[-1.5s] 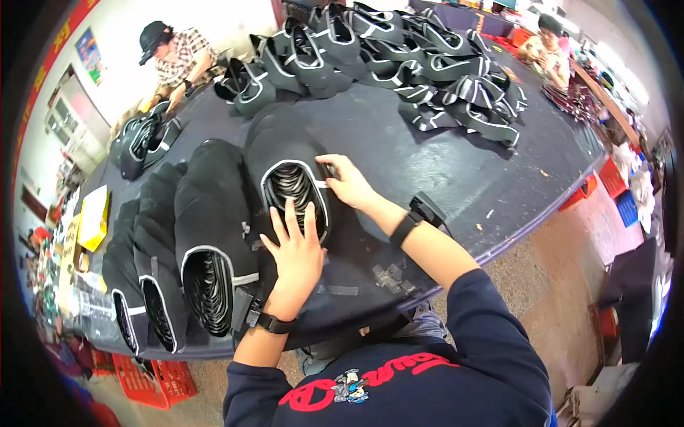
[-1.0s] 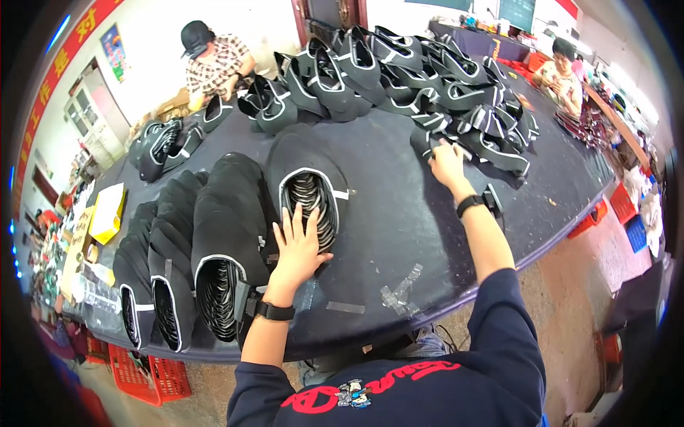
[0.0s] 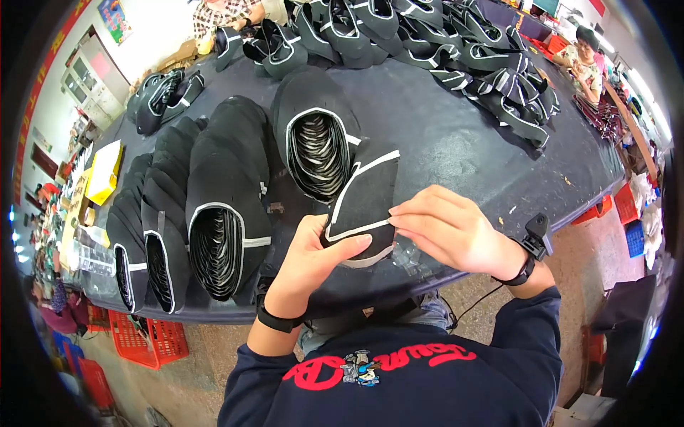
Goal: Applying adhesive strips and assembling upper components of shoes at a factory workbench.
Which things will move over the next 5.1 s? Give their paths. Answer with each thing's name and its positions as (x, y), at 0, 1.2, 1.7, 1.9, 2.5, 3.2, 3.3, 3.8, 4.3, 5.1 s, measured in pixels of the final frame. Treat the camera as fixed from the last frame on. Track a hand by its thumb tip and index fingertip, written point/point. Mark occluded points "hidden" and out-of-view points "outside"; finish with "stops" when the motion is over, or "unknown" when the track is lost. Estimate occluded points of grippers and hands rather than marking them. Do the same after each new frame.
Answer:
black shoe upper with white trim: (363, 205) (376, 214) (374, 206) (396, 208) (372, 211) (368, 214) (368, 212) (375, 179) (356, 167) (358, 173)
left hand: (369, 241)/(380, 224) (370, 260)/(377, 243) (366, 251)/(374, 230) (364, 256)/(376, 230) (357, 260)/(377, 235) (360, 255)/(372, 238) (362, 248)/(372, 239) (366, 204)/(380, 207) (339, 176)/(361, 190) (352, 173)/(355, 202)
right hand: (409, 232)/(402, 218) (415, 244)/(404, 225) (411, 246)/(396, 231) (441, 417)/outside (417, 236)/(407, 220) (412, 251)/(394, 231) (411, 246)/(398, 226) (403, 227)/(402, 221) (371, 250)/(370, 245) (396, 220)/(394, 214)

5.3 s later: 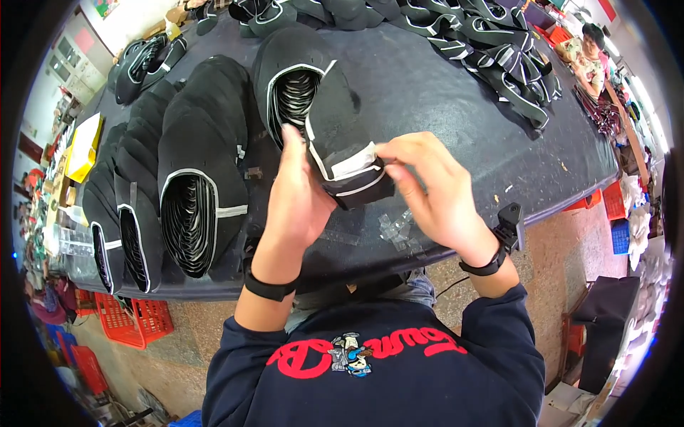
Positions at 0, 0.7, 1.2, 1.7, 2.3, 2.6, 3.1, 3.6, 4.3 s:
black shoe upper with white trim: (342, 144) (343, 152) (366, 149) (378, 192) (377, 191) (374, 161) stops
left hand: (288, 123)/(345, 117) (358, 186)/(353, 147) (340, 188)/(351, 166) (354, 216)/(367, 183) (353, 178)/(363, 175) (344, 168)/(339, 152) (350, 180)/(351, 155) stops
right hand: (393, 163)/(389, 150) (399, 189)/(384, 170) (387, 226)/(387, 230) (407, 151)/(408, 152) (390, 151)/(401, 143) (366, 203)/(385, 198) (384, 210)/(386, 201) (386, 213)/(387, 205) (397, 199)/(396, 199)

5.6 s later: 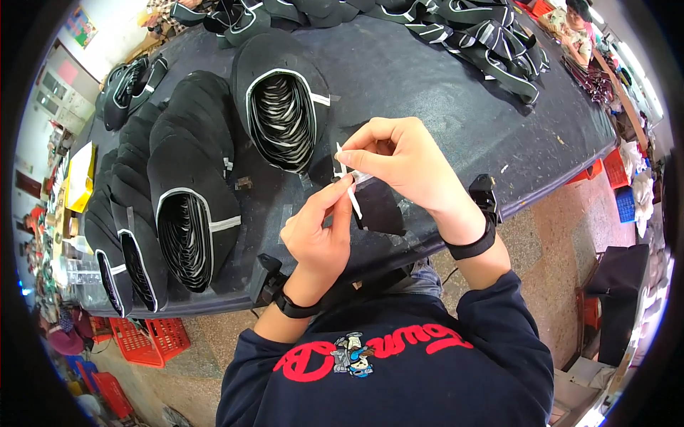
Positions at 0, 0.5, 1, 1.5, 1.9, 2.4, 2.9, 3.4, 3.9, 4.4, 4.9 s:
black shoe upper with white trim: (374, 195) (353, 156) (353, 161) (355, 167) (367, 176) (389, 180) (406, 176) (398, 185) (398, 203) stops
left hand: (345, 189)/(342, 176) (315, 175)/(322, 170) (320, 169)/(328, 165) (324, 173)/(329, 173) (318, 167)/(326, 163) (348, 192)/(336, 173) (378, 240)/(365, 205) (384, 253)/(375, 224) (375, 277)/(379, 269) (377, 279)/(379, 272) (374, 279)/(383, 263)
right hand: (343, 157)/(343, 156) (352, 189)/(349, 181) (361, 204)/(350, 193) (370, 215)/(353, 213) outside outside (389, 335)/(399, 311) (399, 235)/(398, 226) (401, 240)/(403, 235) (398, 266)/(402, 246) (396, 249)/(398, 249)

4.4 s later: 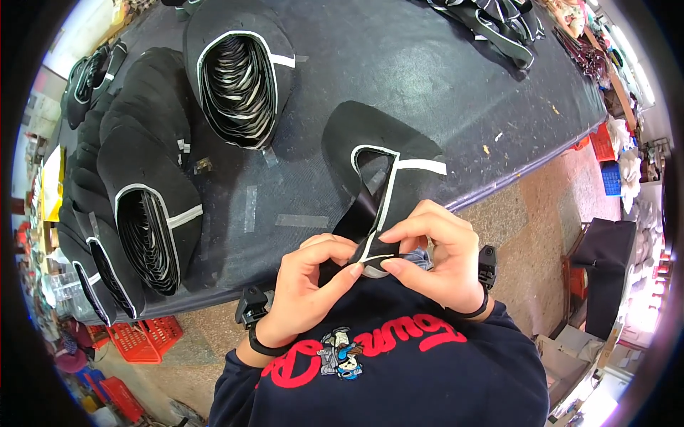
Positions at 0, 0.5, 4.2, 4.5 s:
black shoe upper with white trim: (385, 181) (379, 180) (242, 54) (232, 45)
left hand: (358, 269)/(361, 262) (355, 269)/(365, 251) (203, 36)/(190, 32) (277, 137)/(232, 57)
right hand: (382, 257)/(387, 235) (379, 235)/(381, 234) unknown

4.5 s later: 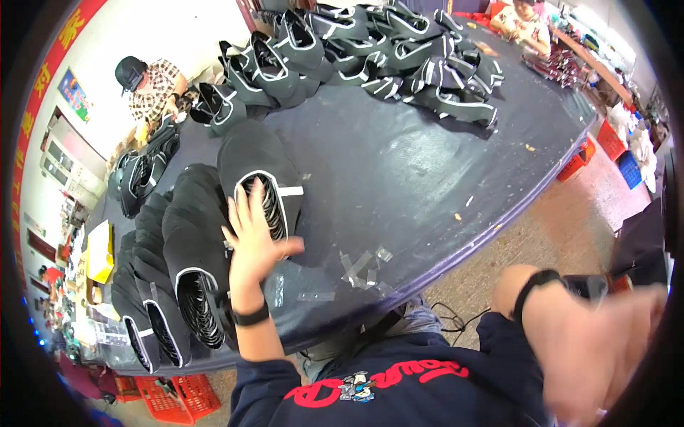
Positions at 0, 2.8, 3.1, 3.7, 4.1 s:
black shoe upper with white trim: (462, 109) (354, 269) (352, 284) (341, 291) (338, 284)

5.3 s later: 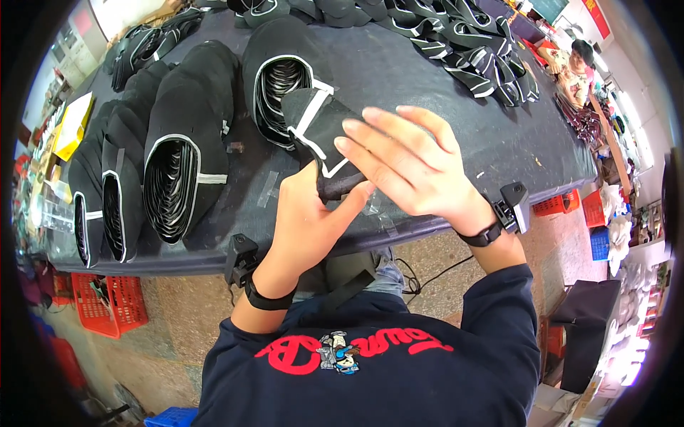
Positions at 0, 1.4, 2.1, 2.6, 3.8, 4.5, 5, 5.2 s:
black shoe upper with white trim: (326, 139) (308, 136) (331, 156) (332, 178) (351, 208) (334, 220) (337, 227) (338, 225)
left hand: (367, 184)/(354, 171) (296, 134)/(305, 177) (295, 128)/(333, 136) (328, 165)/(325, 134) (348, 214)/(355, 175) (320, 179)/(302, 161) (329, 188)/(329, 170) (319, 182)/(321, 171)
right hand: (374, 161)/(351, 145) (339, 188)/(337, 191) (362, 161)/(362, 156) (376, 173)/(372, 156) (380, 136)/(378, 128) (349, 199)/(355, 183) (342, 192)/(335, 180) (361, 171)/(344, 153)

